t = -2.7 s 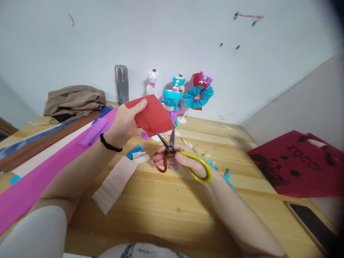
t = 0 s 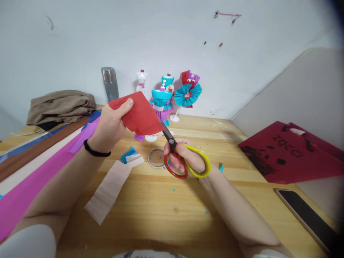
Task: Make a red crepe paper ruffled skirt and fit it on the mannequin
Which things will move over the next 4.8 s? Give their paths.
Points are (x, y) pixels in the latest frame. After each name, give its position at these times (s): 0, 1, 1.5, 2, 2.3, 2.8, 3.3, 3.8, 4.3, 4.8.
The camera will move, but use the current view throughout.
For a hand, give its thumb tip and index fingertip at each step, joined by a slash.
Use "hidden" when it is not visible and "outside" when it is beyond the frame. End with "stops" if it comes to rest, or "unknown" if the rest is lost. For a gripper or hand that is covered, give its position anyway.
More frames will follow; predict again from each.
folded red crepe paper: (140, 114) (142, 117) (145, 121) (145, 120) (144, 119) (146, 121) (152, 125) stops
left hand: (135, 97)/(135, 101) (139, 101)/(138, 104) (143, 103)/(142, 105) (140, 102)/(140, 104) (140, 101)/(140, 104) (144, 103)/(143, 107) (150, 109)/(149, 110) (149, 109)/(147, 114) (149, 109)/(147, 111) (149, 108)/(147, 112)
right hand: (176, 142)/(165, 155) (183, 141)/(164, 156) (183, 139)/(165, 154) (181, 143)/(167, 158) (179, 145)/(168, 157) (185, 144)/(165, 156) (183, 141)/(164, 153) stops

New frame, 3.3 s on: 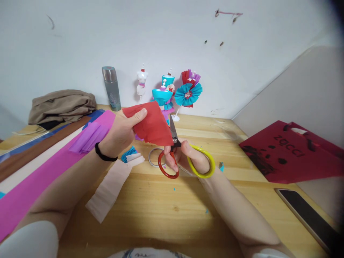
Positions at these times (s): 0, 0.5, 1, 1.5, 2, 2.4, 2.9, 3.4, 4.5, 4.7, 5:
folded red crepe paper: (152, 124) (151, 123) (151, 123) (150, 123) (150, 123) (150, 123) (151, 124) (150, 125) (163, 139) (170, 145) (168, 135)
scissors with red and yellow handles: (177, 146) (178, 146) (178, 146) (178, 146) (178, 146) (177, 146) (178, 145) (179, 146) (201, 129) stops
left hand: (150, 108)/(150, 109) (150, 108)/(148, 114) (150, 108)/(148, 110) (149, 108)/(148, 111) (149, 108)/(147, 110) (149, 108)/(147, 110) (150, 110)/(149, 109) (150, 109)/(149, 109) (165, 133)/(166, 128) (177, 144)/(176, 138) (182, 154)/(186, 132)
right hand: (183, 140)/(165, 152) (183, 138)/(166, 152) (182, 138)/(168, 152) (182, 140)/(168, 155) (184, 139)/(168, 154) (188, 139)/(168, 154) (185, 136)/(170, 153) (187, 136)/(172, 155) (191, 130)/(188, 127) (189, 132)/(186, 127) (184, 134)/(188, 125)

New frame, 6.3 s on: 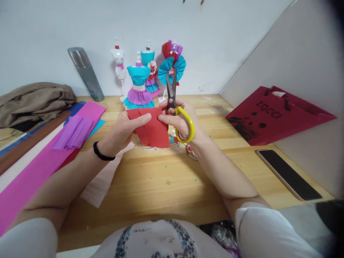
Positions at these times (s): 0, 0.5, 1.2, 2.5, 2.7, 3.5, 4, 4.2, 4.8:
folded red crepe paper: (151, 127) (150, 127) (151, 127) (146, 124) (134, 113) (124, 108) (127, 109) (126, 108) (122, 107)
scissors with red and yellow handles: (172, 107) (169, 109) (173, 106) (173, 106) (179, 105) (168, 126) (164, 127) (166, 125) (168, 128)
left hand: (153, 115)/(158, 114) (154, 119)/(157, 112) (155, 119)/(158, 113) (149, 112)/(152, 111) (134, 98)/(134, 100) (122, 89)/(123, 95) (126, 93)/(127, 97) (124, 91)/(127, 96) (120, 88)/(121, 92)
right hand: (156, 118)/(162, 108) (151, 119)/(158, 108) (155, 114)/(161, 106) (155, 114)/(161, 105) (175, 105)/(163, 108) (175, 125)/(160, 136) (171, 123)/(155, 136) (173, 122)/(158, 135) (176, 127)/(160, 138)

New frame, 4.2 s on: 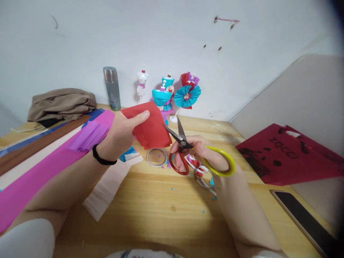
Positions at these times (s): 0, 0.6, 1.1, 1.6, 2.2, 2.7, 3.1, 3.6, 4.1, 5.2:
folded red crepe paper: (150, 125) (148, 123) (147, 124) (148, 124) (155, 132) (159, 132) (159, 133) (157, 132) (157, 132) (160, 137)
left hand: (154, 111)/(153, 114) (151, 108)/(149, 110) (154, 108)/(150, 112) (154, 110)/(151, 112) (157, 114)/(156, 118) (155, 113)/(155, 117) (154, 113)/(155, 115) (153, 112)/(155, 116) (154, 112)/(154, 115) (158, 117)/(159, 121)
right hand: (196, 146)/(175, 155) (197, 151)/(177, 158) (196, 151)/(177, 158) (194, 150)/(176, 158) (194, 146)/(178, 158) (191, 138)/(177, 163) (191, 139)/(177, 165) (189, 144)/(175, 164) (192, 141)/(174, 163) (190, 140)/(168, 150)

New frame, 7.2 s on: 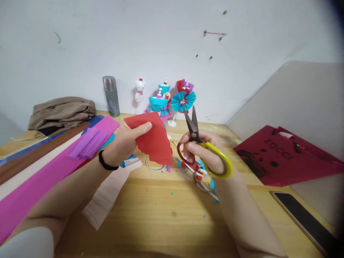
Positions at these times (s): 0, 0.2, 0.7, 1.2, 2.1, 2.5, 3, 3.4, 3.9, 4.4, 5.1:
folded red crepe paper: (154, 138) (159, 145) (166, 154) (160, 141) (159, 141) (155, 136) (136, 116) (136, 120) stops
scissors with red and yellow handles: (196, 140) (193, 134) (188, 135) (184, 137) (187, 136) (189, 134) (182, 152) (180, 155) stops
left hand: (153, 123)/(153, 123) (165, 136)/(164, 134) (173, 149)/(176, 144) (166, 135)/(167, 134) (171, 142)/(169, 134) (164, 135)/(163, 128) (143, 111)/(140, 106) (143, 111)/(140, 108) (144, 112)/(141, 110) stops
right hand: (183, 143)/(182, 144) (178, 134)/(181, 133) (173, 139)/(177, 130) (168, 147)/(172, 136) (168, 139)/(176, 132) (175, 136)/(179, 132) (186, 157)/(173, 160) (179, 161)/(171, 160) (174, 162)/(167, 160) (173, 161)/(166, 160) (176, 162)/(167, 161)

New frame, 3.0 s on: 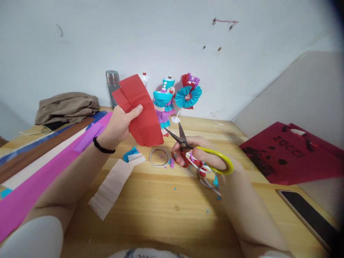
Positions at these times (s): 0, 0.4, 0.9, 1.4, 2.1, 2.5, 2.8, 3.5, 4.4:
scissors with red and yellow handles: (188, 148) (185, 150) (183, 149) (182, 149) (183, 150) (182, 150) (183, 150) (182, 151) (180, 152)
left hand: (147, 105)/(144, 100) (148, 105)/(144, 102) (149, 106)/(145, 105) (149, 106)/(145, 105) (148, 106)/(145, 106) (148, 106)/(145, 107) (146, 105)/(144, 105) (148, 105)/(145, 105) (149, 107)/(147, 108)
right hand: (191, 152)/(178, 155) (184, 156)/(175, 156) (179, 157)/(172, 156) (178, 157)/(170, 156) (181, 157)/(172, 156) (179, 156)/(171, 156) (181, 156)/(172, 155) (179, 158)/(171, 157) (177, 160)/(169, 159)

